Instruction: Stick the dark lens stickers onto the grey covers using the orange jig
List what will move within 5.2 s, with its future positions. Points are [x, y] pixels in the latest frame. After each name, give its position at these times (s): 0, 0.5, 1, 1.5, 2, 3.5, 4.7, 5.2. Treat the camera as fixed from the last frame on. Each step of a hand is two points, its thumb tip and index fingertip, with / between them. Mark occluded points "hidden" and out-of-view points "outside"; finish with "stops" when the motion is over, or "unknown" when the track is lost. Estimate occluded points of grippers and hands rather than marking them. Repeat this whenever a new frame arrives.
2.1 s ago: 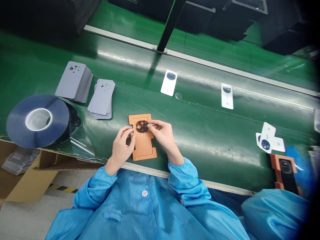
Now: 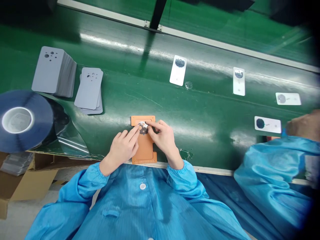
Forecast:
grey and white phone cover: [89, 88] [89, 88] [89, 88] [89, 88] [92, 95] [141, 132] [145, 75] [144, 62]
left hand: [135, 141]/[140, 131] [135, 141]/[139, 132] [136, 141]/[140, 135] [87, 116]/[90, 110] [91, 119]/[97, 115] [142, 157]/[147, 149] unknown
right hand: [150, 127]/[145, 123] [151, 128]/[146, 123] [151, 125]/[148, 121] [148, 126]/[145, 121] [148, 127]/[145, 121] [134, 140]/[134, 122] [149, 85]/[150, 79] [135, 75]/[137, 73]

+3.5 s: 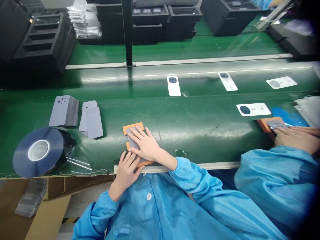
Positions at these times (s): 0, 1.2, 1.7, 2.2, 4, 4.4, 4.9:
dark round lens sticker: hidden hidden hidden hidden hidden [138, 143] [135, 134]
grey and white phone cover: [137, 142] [132, 97] [130, 88] [140, 86] stops
left hand: [141, 165]/[142, 155] [81, 173]/[109, 164] unknown
right hand: [129, 149]/[128, 134] [134, 103]/[135, 100] [123, 99]/[125, 98] [100, 125]/[104, 119] [112, 142]/[109, 142] [142, 141]/[140, 138] [141, 134]/[138, 131]

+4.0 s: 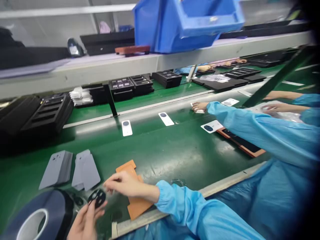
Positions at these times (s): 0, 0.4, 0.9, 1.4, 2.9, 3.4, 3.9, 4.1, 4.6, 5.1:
dark round lens sticker: hidden [132, 183] [127, 174] [127, 174] [127, 174] [128, 174] [128, 174] [128, 174] hidden hidden
grey and white phone cover: [90, 171] [90, 171] [90, 171] [90, 171] [90, 171] [90, 171] [88, 173] [115, 170] [133, 185] [133, 186]
right hand: [104, 187]/[102, 188] [135, 180]/[133, 178] [133, 173]/[130, 171] [132, 172]/[129, 169] [132, 172]/[129, 168] [129, 165]/[127, 170] [127, 163]/[126, 166] [125, 164]/[123, 156] [131, 176]/[125, 166] [131, 176]/[126, 165]

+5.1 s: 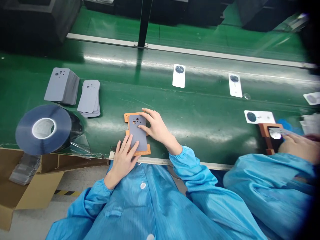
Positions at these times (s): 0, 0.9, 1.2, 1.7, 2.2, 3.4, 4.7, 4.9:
dark round lens sticker: hidden hidden hidden hidden hidden hidden [96, 134] [90, 135]
grey and white phone cover: [138, 133] [136, 132] [135, 132] [133, 133] [114, 137] [134, 75] [149, 70] [149, 70]
left hand: [137, 154]/[139, 142] [136, 154]/[139, 143] [136, 154]/[138, 144] [132, 144]/[131, 134] [119, 132]/[121, 129] [82, 148]/[82, 150] [96, 139]/[96, 135] [85, 139]/[88, 138]
right hand: [140, 125]/[138, 114] [133, 135]/[128, 123] [129, 140]/[126, 125] [136, 136]/[137, 125] [132, 144]/[127, 133] [143, 78]/[145, 77] [104, 136]/[101, 137] [106, 135]/[102, 135]

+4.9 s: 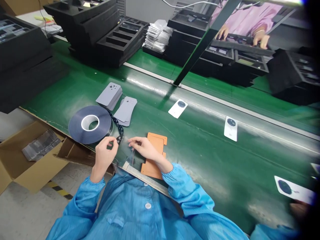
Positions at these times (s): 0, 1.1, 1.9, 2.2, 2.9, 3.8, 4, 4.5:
dark round lens sticker: [119, 139] [157, 143] [156, 144] [156, 144] [157, 144] [157, 144] [157, 144] hidden
grey and white phone cover: [126, 109] [126, 109] [126, 109] [126, 109] [126, 109] [128, 112] [131, 112] [165, 143]
left hand: [115, 141]/[116, 141] [148, 147]/[151, 144] [151, 149]/[154, 144] [152, 149]/[154, 147] [151, 152]/[153, 145] [128, 128]/[130, 124] [129, 127]/[133, 123] [161, 161]/[168, 163]
right hand: [131, 145]/[127, 143] [162, 144]/[160, 141] [163, 145]/[159, 140] [162, 145]/[159, 140] [169, 145]/[166, 140] [177, 148]/[173, 143] [178, 148]/[173, 143] [175, 144]/[175, 130]

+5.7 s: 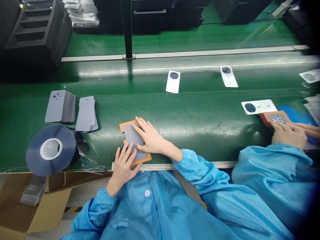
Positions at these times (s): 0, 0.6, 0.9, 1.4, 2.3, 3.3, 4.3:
grey and white phone cover: [135, 141] [132, 140] [132, 143] [116, 150] hidden [114, 86] [114, 86]
left hand: [138, 161]/[138, 149] [138, 161]/[137, 152] [138, 160]/[136, 149] [118, 141]/[120, 148] [85, 142]/[82, 136] [69, 165]/[66, 171] [89, 153]/[91, 153]
right hand: [135, 144]/[131, 125] [128, 152]/[127, 132] [138, 146]/[137, 129] [133, 164]/[127, 146] unknown

